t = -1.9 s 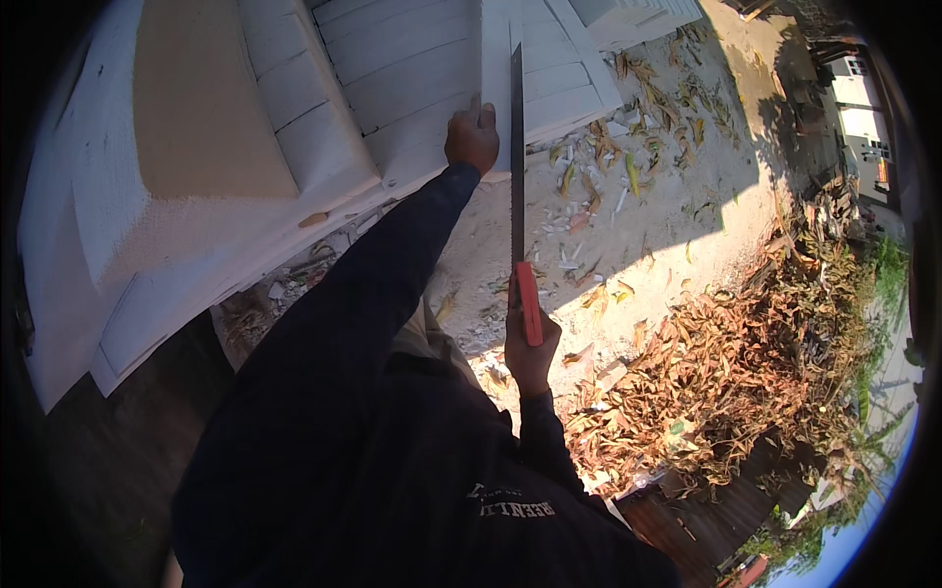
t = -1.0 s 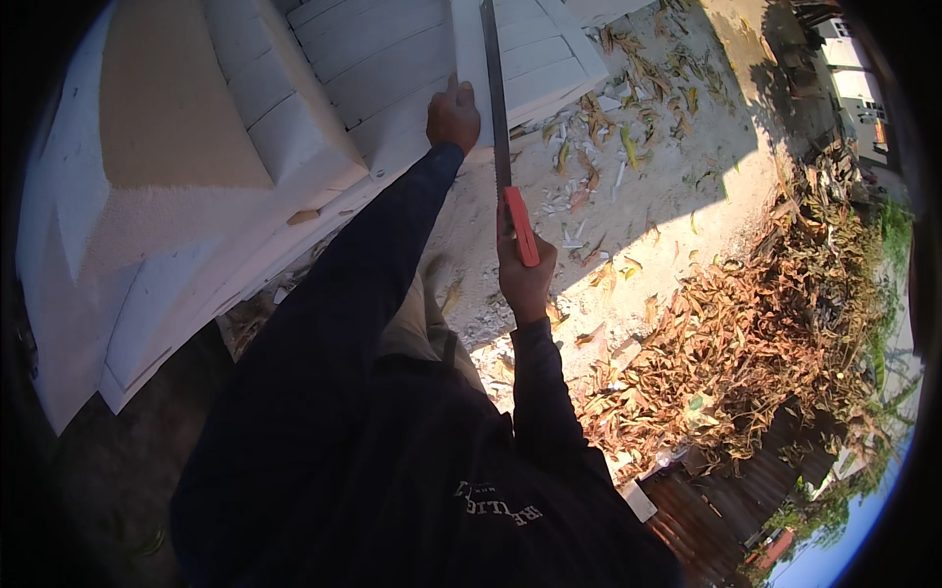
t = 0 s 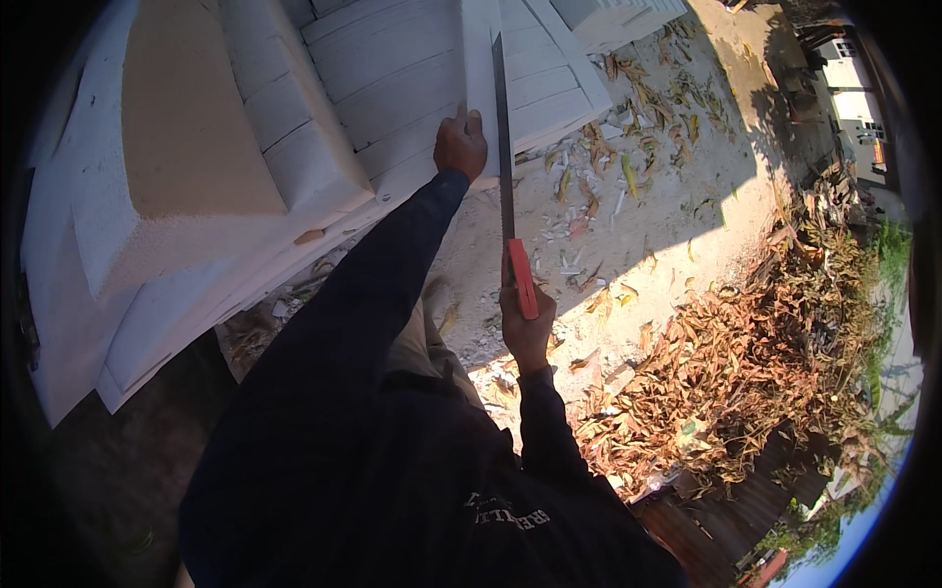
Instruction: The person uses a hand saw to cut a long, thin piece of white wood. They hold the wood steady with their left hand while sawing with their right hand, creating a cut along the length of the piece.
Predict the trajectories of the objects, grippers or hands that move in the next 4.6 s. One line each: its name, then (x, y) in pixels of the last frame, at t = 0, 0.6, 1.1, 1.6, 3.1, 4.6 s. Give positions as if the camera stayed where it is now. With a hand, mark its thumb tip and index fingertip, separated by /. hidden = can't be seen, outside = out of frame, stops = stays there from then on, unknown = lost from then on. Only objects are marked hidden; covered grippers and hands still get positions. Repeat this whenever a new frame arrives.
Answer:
hand saw with red handle: (506, 185) (514, 153) (515, 154) (512, 189) (513, 153) (500, 207)
long narrow white block: (483, 51) (491, 61) (493, 80) (488, 85) (493, 74) (487, 48)
right hand: (515, 290)/(514, 292) (521, 264)/(520, 270) (519, 250)/(518, 257) (514, 291)/(514, 292) (516, 243)/(518, 249) (496, 310)/(497, 316)

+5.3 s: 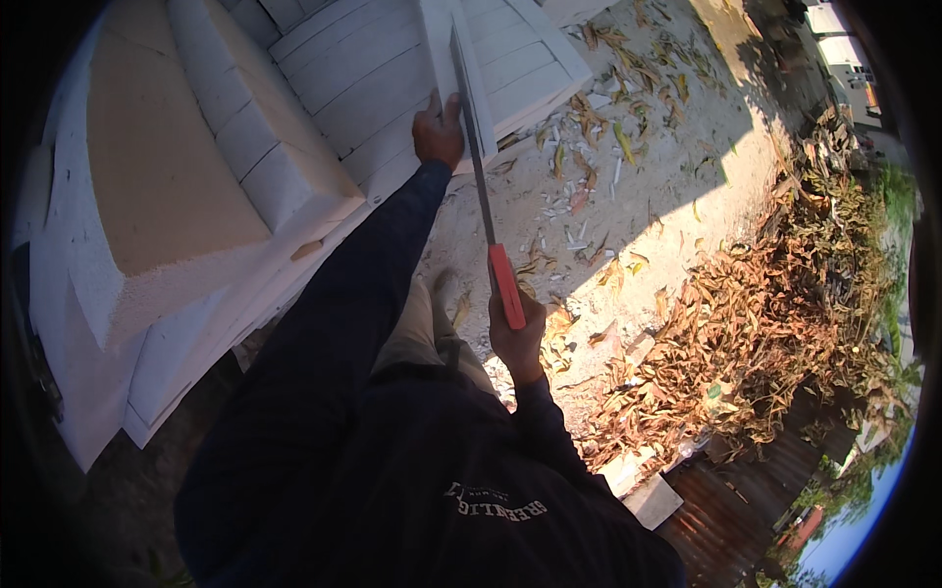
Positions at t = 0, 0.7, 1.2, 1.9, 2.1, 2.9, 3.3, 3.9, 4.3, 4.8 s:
hand saw with red handle: (481, 191) (482, 175) (481, 158) (479, 144) (476, 126) (476, 131) (483, 159) (477, 143) (478, 133) (477, 146)
right hand: (497, 292)/(500, 302) (495, 273)/(498, 282) (497, 258)/(500, 263) (496, 246)/(498, 256) (494, 227)/(497, 242) (501, 228)/(503, 236) (503, 254)/(503, 260) (495, 247)/(495, 255) (493, 243)/(497, 210) (491, 246)/(495, 262)

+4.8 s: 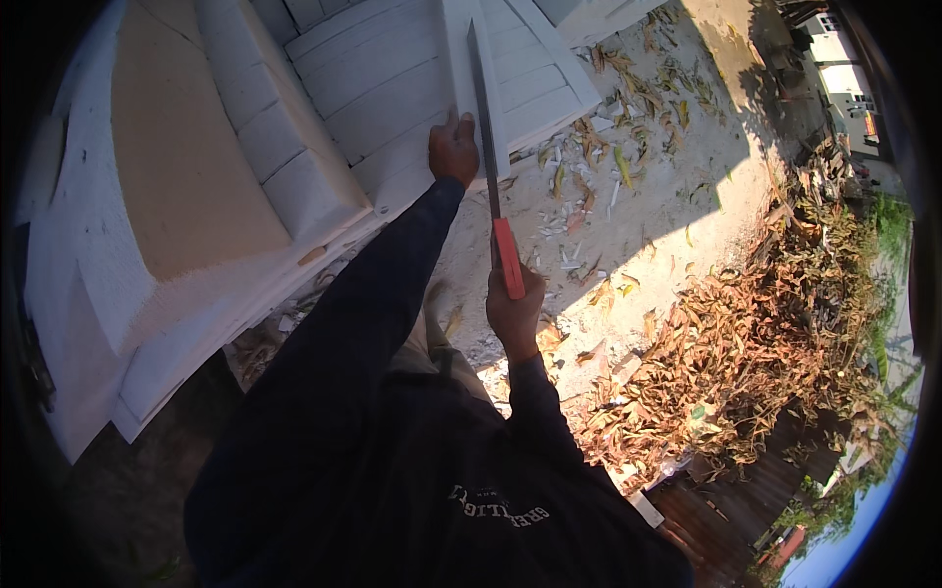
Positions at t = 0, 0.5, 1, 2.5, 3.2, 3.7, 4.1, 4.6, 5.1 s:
hand saw with red handle: (490, 168) (492, 182) (492, 194) (492, 146) (493, 147) (494, 173) (495, 187) (497, 210) (493, 172)
right hand: (498, 266)/(500, 282) (500, 281)/(501, 264) (500, 282)/(500, 273) (505, 245)/(508, 254) (506, 248)/(501, 247) (510, 276)/(508, 270) (510, 279)/(507, 283) (506, 294)/(504, 296) (499, 274)/(499, 271)

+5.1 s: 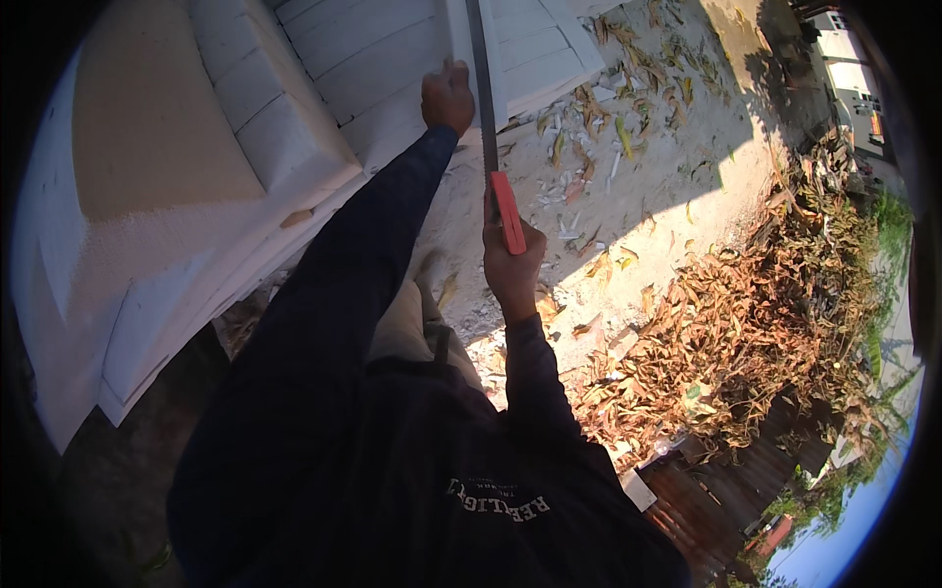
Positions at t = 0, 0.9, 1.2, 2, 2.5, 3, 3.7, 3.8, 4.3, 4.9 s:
hand saw with red handle: (487, 125) (487, 140) (488, 126) (488, 130) (486, 166) (485, 172) (495, 245) (494, 245) (489, 260) (494, 249)
right hand: (494, 232)/(494, 230) (495, 251)/(494, 251) (493, 230)/(490, 222) (492, 237)/(491, 248) (496, 273)/(496, 255) (490, 286)/(498, 262) (501, 359)/(501, 362) (500, 360)/(500, 361) (489, 363)/(497, 347) (502, 363)/(503, 362)

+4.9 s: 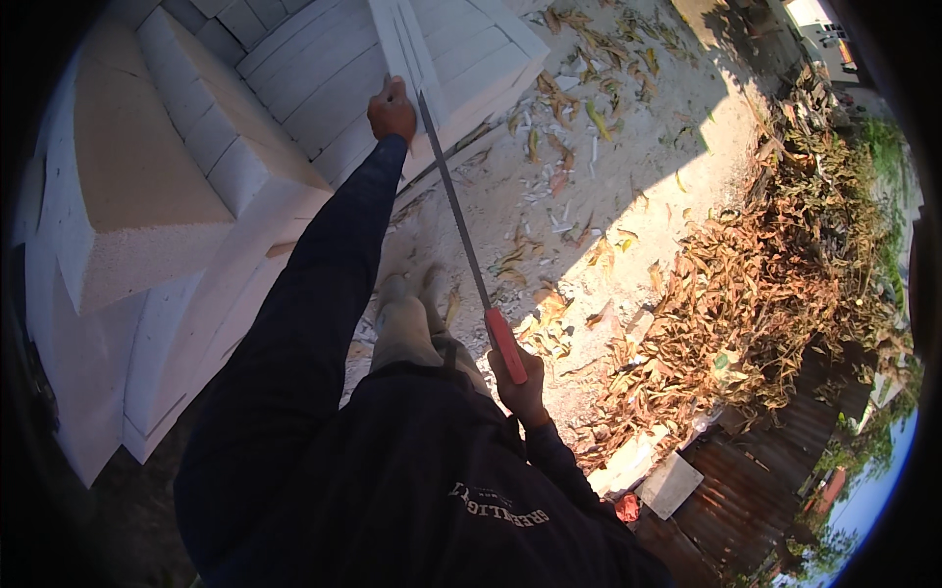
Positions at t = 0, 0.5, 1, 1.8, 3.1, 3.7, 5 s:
hand saw with red handle: (467, 245) (519, 225) (561, 243) (471, 205) (465, 232) (463, 217) (468, 223)
left hand: (399, 79)/(394, 83) (415, 90)/(388, 73) (426, 126)/(424, 96) (405, 113)/(386, 103) (408, 110)/(395, 100) stops
right hand: (493, 355)/(495, 355) (525, 351)/(527, 356) (551, 352)/(550, 354) (503, 322)/(504, 314) (492, 328)/(497, 298) (495, 332)/(496, 344) (495, 336)/(498, 340)

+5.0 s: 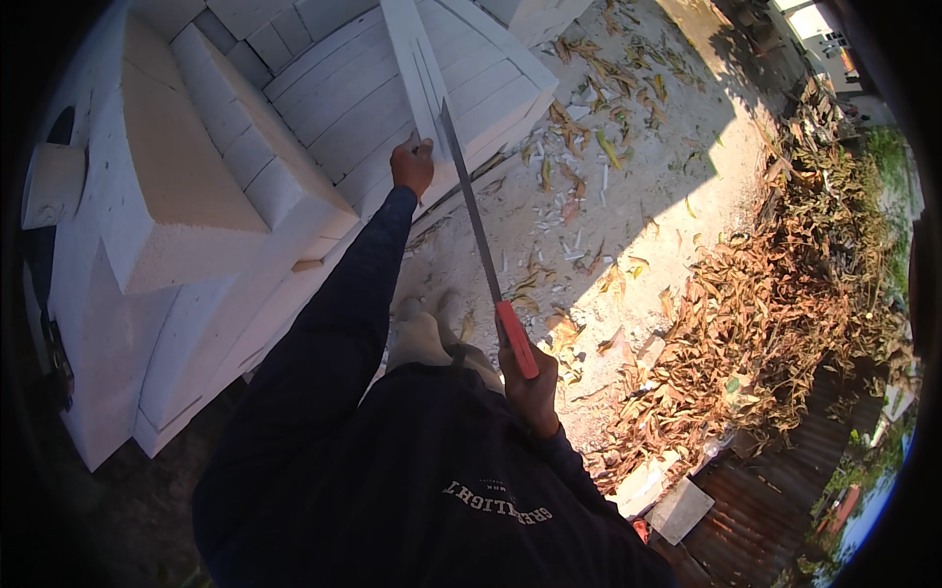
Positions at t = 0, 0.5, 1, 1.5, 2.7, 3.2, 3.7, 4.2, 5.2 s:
hand saw with red handle: (481, 243) (476, 226) (481, 223) (474, 233) (563, 248) (583, 242) (570, 226) (569, 226) (573, 239)
left hand: (428, 140)/(417, 133) (429, 141)/(417, 131) (431, 141)/(421, 131) (430, 140)/(420, 134) (429, 120)/(420, 91) (423, 119)/(428, 100) (435, 127)/(426, 101) (433, 126)/(432, 97) (475, 160)/(472, 129)
right hand: (504, 347)/(507, 352) (512, 339)/(517, 352) (525, 340)/(523, 351) (502, 336)/(507, 299) (561, 359)/(561, 373) (576, 344)/(574, 361) (560, 330)/(562, 345) (560, 333)/(559, 353) (558, 343)/(558, 352)

